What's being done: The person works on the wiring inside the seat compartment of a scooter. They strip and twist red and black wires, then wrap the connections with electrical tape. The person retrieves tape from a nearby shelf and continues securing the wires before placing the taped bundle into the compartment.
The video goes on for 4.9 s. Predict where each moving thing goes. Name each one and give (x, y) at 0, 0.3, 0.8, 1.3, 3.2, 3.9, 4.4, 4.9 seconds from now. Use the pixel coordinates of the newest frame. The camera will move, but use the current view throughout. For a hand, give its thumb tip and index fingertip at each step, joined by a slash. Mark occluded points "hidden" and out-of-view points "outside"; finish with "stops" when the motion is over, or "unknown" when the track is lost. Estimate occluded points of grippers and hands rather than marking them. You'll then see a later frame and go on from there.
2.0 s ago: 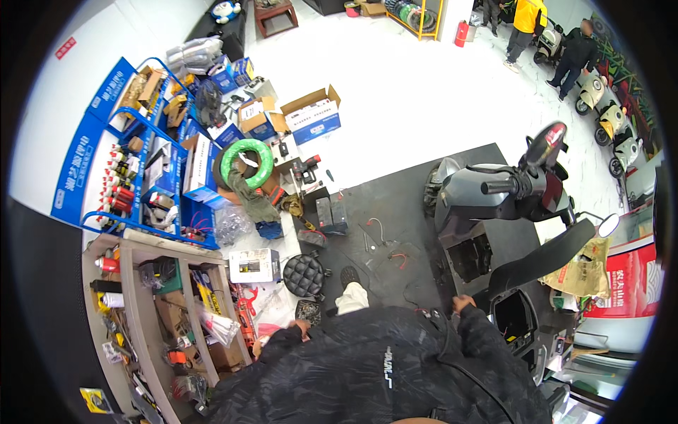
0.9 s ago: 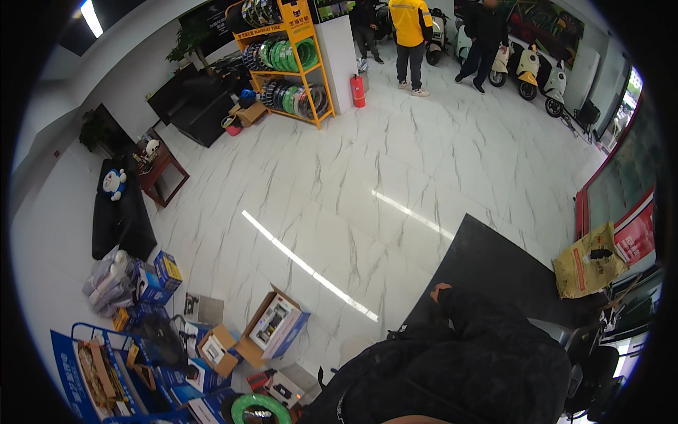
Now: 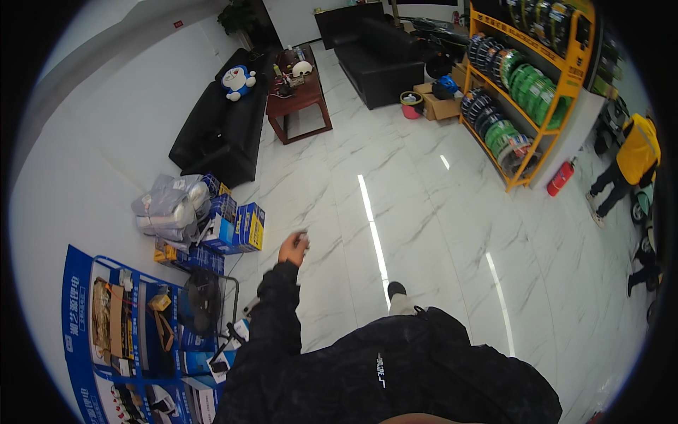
red and black wire lead: hidden (281, 96) (281, 96) (281, 96) (290, 101) (328, 166) (389, 255) (433, 399)
left hand: (306, 243)/(306, 237) (313, 331)/(314, 334) (259, 245)/(262, 247) (237, 212)/(241, 218) (298, 109)/(299, 114) (341, 163)/(338, 166) (391, 256)/(390, 257) (430, 383)/(424, 381)
right hand: (468, 354)/(471, 350) (443, 242)/(446, 244) (358, 198)/(365, 202) (313, 154)/(319, 155) (288, 107)/(295, 119) (319, 207)/(313, 187) (374, 331)/(387, 313) (421, 404)/(423, 402)

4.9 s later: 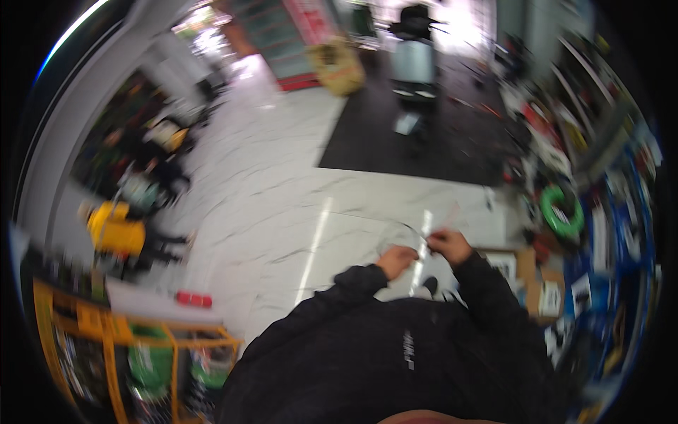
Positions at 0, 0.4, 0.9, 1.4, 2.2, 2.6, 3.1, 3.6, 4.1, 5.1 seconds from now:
red and black wire lead: (417, 242) (430, 180) (449, 135) (446, 112) (524, 96) (508, 68) (480, 46) (452, 43) (439, 42) (427, 35)
left hand: (414, 258)/(418, 261) (418, 182)/(418, 190) (433, 118)/(433, 126) (451, 89)/(450, 95) (512, 75)/(512, 79) (498, 49)/(498, 52) (472, 39)/(473, 43) (452, 34)/(455, 36) (447, 35)/(448, 39) (432, 7)/(428, 6)
right hand: (429, 239)/(426, 239) (463, 142)/(459, 144) (484, 108)/(482, 111) (529, 112)/(528, 118) (542, 76)/(541, 79) (528, 49)/(526, 52) (493, 29)/(491, 33) (455, 18)/(453, 20) (430, 11)/(428, 13) (432, 7)/(430, 8)

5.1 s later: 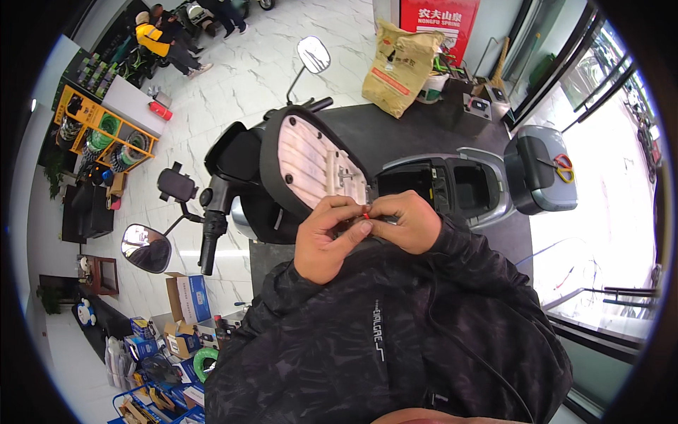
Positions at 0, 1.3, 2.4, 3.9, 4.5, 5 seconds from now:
red and black wire lead: (366, 213) (373, 215) (379, 224) stops
left hand: (364, 229)/(365, 213) (362, 214)/(365, 209) (371, 210)/(375, 206) (381, 202)/(385, 208) (378, 204)/(374, 201) (384, 205)/(383, 206)
right hand: (367, 228)/(365, 219) (373, 224)/(375, 216) (384, 208)/(384, 207) (395, 217)/(396, 206) (388, 207)/(389, 210) (398, 221)/(402, 212)

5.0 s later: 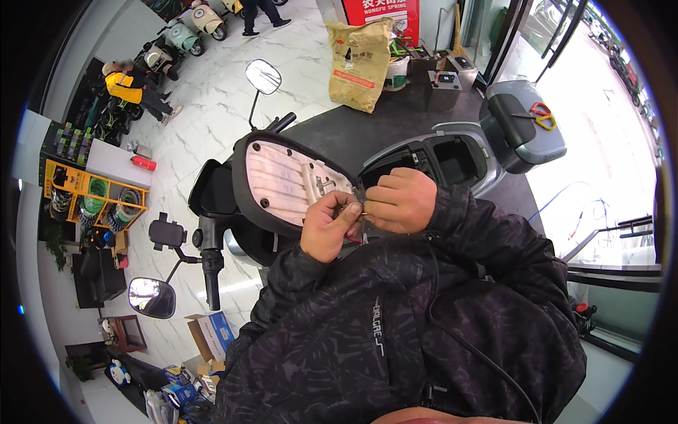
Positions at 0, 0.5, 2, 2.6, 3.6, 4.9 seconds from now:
red and black wire lead: (362, 223) (366, 216) (376, 221) (380, 212) (371, 195) (367, 206)
left hand: (357, 205)/(358, 207) (364, 209)/(357, 204) (371, 199)/(371, 205) (377, 191)/(372, 191) (373, 188)/(363, 183) (365, 187)/(363, 191)
right hand: (377, 217)/(377, 208) (373, 211)/(374, 214) (392, 216)/(393, 208) (381, 195)/(388, 204) (375, 186)/(383, 200) (375, 199)/(378, 191)

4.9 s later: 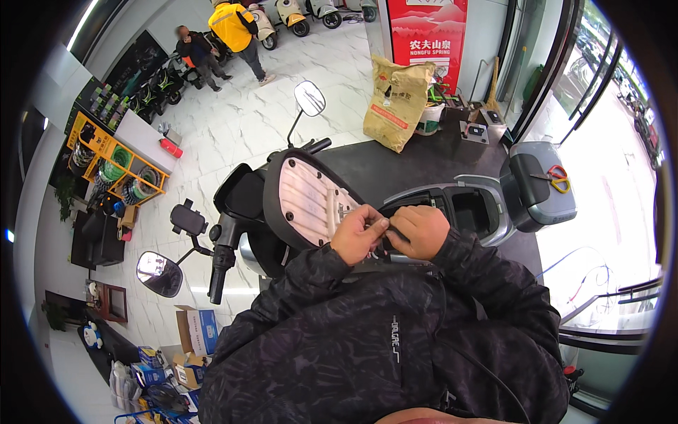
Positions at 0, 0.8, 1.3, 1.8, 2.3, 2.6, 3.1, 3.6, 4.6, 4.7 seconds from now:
red and black wire lead: (383, 238) (387, 233) (389, 239) (384, 240) (388, 237) (383, 242) (382, 244) (400, 249) (409, 229) (409, 230)
left hand: (385, 221)/(382, 224) (387, 221)/(381, 218) (389, 218)/(385, 219) (388, 219)/(385, 224) (389, 218)/(382, 215) (386, 219)/(387, 223) (381, 226)/(378, 220) (393, 241)/(401, 244) (401, 231)/(405, 222) (400, 231)/(405, 222)
right hand: (392, 234)/(397, 226) (393, 230)/(397, 233) (394, 229)/(399, 236) (397, 232)/(398, 227) (394, 224)/(395, 232) (396, 234)/(399, 229) (391, 220)/(391, 231) (405, 230)/(403, 227) (418, 227)/(420, 222) (419, 227)/(421, 223)

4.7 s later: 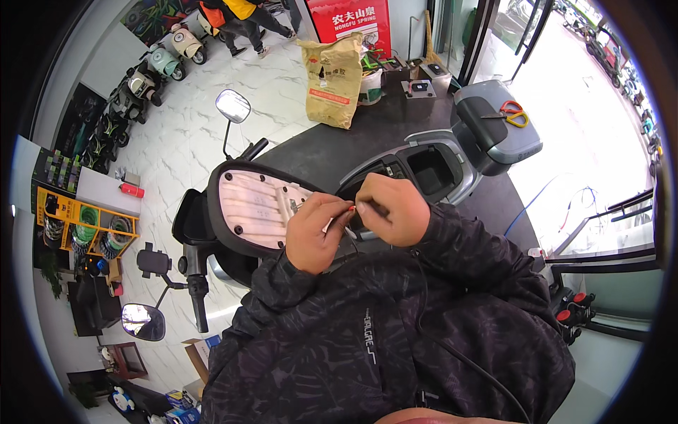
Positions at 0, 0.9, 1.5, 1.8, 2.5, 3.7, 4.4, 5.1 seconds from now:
red and black wire lead: (352, 212) (409, 212) (419, 208) (416, 210) (438, 219) (415, 188) (411, 222) (371, 245)
left hand: (345, 215)/(346, 205) (398, 201)/(408, 191) (408, 210)/(412, 200) (402, 213)/(415, 198) (432, 218)/(433, 211) (408, 190)/(407, 183) (396, 205)/(397, 214) (365, 254)/(364, 245)
right hand: (360, 207)/(361, 202) (413, 201)/(416, 212) (429, 200)/(430, 194) (423, 209)/(430, 215) (447, 213)/(446, 203) (424, 181)/(425, 191) (412, 200)/(410, 191) (376, 238)/(385, 244)

